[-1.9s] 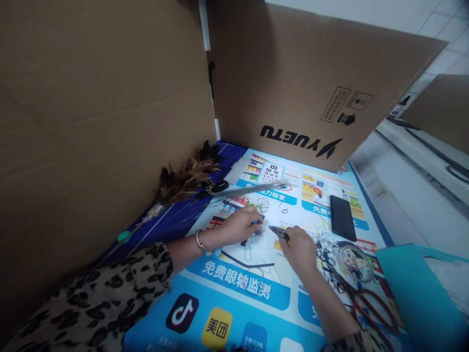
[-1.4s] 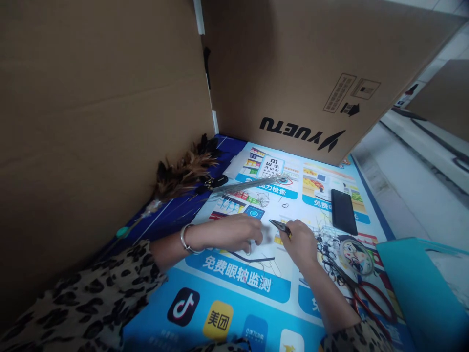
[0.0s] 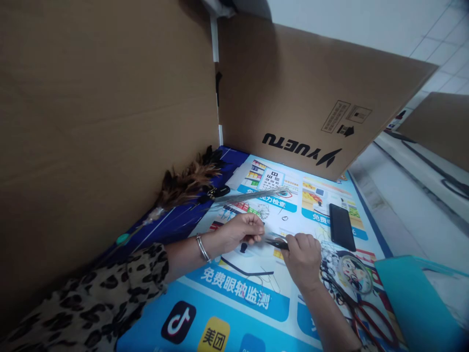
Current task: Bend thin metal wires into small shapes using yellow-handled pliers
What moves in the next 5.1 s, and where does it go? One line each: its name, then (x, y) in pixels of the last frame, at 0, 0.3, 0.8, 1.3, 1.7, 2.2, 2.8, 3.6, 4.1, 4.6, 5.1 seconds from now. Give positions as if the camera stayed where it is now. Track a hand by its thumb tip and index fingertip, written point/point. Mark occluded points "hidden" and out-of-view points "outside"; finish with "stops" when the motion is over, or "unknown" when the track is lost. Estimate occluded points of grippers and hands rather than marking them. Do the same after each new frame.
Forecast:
thin metal wire: (266, 236) (266, 235) (265, 237) (265, 238) (265, 237) (269, 244) (263, 231) (262, 242) stops
left hand: (265, 230)/(262, 229) (266, 231)/(262, 231) (266, 233)/(263, 233) (266, 235)/(263, 233) (267, 234)/(264, 230) (265, 246)/(268, 245) (263, 226)/(261, 223) (267, 233)/(262, 232) stops
right hand: (285, 243)/(288, 243) (284, 244)/(287, 241) (282, 243)/(287, 247) (282, 243)/(288, 250) (280, 245)/(284, 251) (279, 252)/(282, 254) (281, 245)/(286, 246) (280, 246)/(282, 243) (278, 246)/(283, 246) (278, 246)/(282, 247) (278, 246)/(283, 251)

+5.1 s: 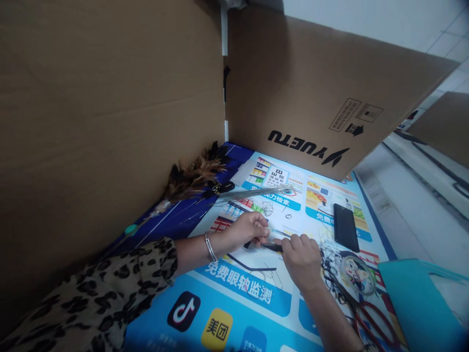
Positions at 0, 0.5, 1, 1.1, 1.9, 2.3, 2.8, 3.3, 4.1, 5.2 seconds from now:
yellow-handled pliers: (278, 246) (278, 245) (279, 246) (279, 247) (287, 241) stops
left hand: (272, 232)/(268, 227) (268, 233)/(272, 232) (265, 238)/(272, 240) (266, 239)/(272, 240) (270, 240)/(271, 243) (270, 278)/(274, 269) (270, 275)/(267, 274) (276, 252)/(273, 254) (270, 265)/(271, 263) (274, 260)/(284, 260)

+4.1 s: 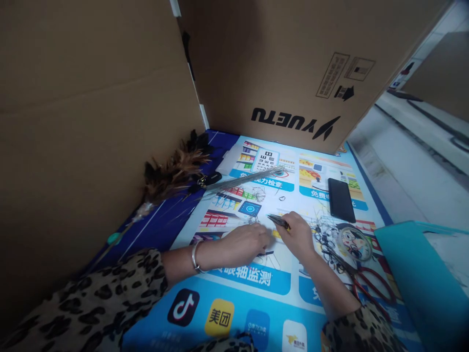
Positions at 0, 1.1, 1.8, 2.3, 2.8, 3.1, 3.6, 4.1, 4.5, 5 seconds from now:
yellow-handled pliers: (283, 223) (283, 225) (282, 225) (281, 226) (283, 228) (283, 225) (279, 236) (282, 225) stops
left hand: (266, 250)/(268, 247) (268, 244)/(279, 243) (266, 245)/(272, 249) (263, 251)/(272, 254) (266, 229)/(265, 224) (269, 234)/(268, 225) (269, 232)/(270, 233) (266, 220)/(264, 224) (260, 209)/(258, 215) (261, 211)/(258, 218)
right hand: (280, 224)/(281, 225) (280, 227)/(281, 227) (280, 228)/(281, 228) (279, 228)/(279, 227) (274, 229)/(273, 229) (276, 226)/(275, 225) (271, 235)/(271, 237) (283, 226)/(280, 221) (286, 223)/(286, 216) (284, 223)/(286, 217)

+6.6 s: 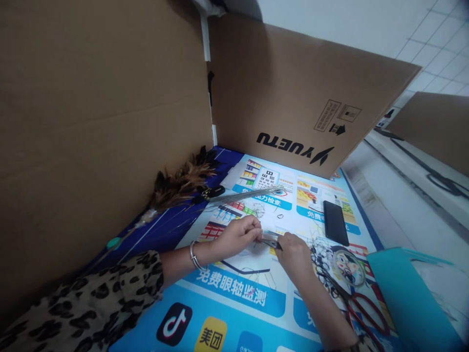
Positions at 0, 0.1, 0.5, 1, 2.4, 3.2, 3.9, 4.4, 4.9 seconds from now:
thin metal wire: (262, 236) (262, 236) (262, 238) (261, 233) (256, 241) (259, 237) (263, 240) (261, 230) (265, 248)
left hand: (260, 231)/(260, 234) (259, 232)/(261, 236) (260, 237)/(262, 238) (259, 232)/(260, 233) (263, 232)/(258, 238) (258, 232)/(259, 233) (258, 243)/(261, 241) (258, 231)/(256, 235) (262, 251)/(263, 251)

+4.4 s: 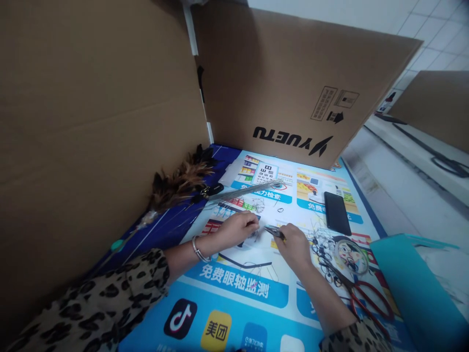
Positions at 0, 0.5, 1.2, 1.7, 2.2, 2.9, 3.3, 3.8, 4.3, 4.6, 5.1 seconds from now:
thin metal wire: (261, 225) (265, 242) hidden hidden hidden hidden hidden hidden hidden hidden hidden
thin metal wire: hidden hidden hidden (281, 246) (267, 224) (265, 227) (262, 229) stops
left hand: (257, 226)/(257, 230) (262, 245)/(264, 246) (281, 283)/(275, 284) (274, 253)/(277, 254) (264, 223)/(266, 224) (264, 219)/(262, 228) (263, 218)/(262, 229) (264, 222)/(262, 234) (265, 224)/(262, 236) (266, 224)/(261, 236) (265, 224)/(264, 231)

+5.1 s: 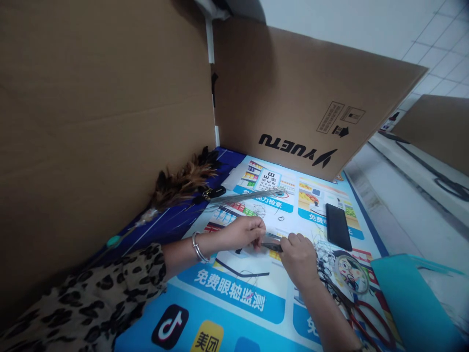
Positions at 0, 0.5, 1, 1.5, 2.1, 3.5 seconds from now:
thin metal wire: (263, 239) (266, 248) (265, 239) (259, 241) (259, 244) (263, 243)
left hand: (266, 232)/(264, 239) (258, 249)/(264, 248) (261, 239)/(260, 239) (267, 231)/(260, 239) (268, 233)/(261, 243) (257, 242)/(260, 240)

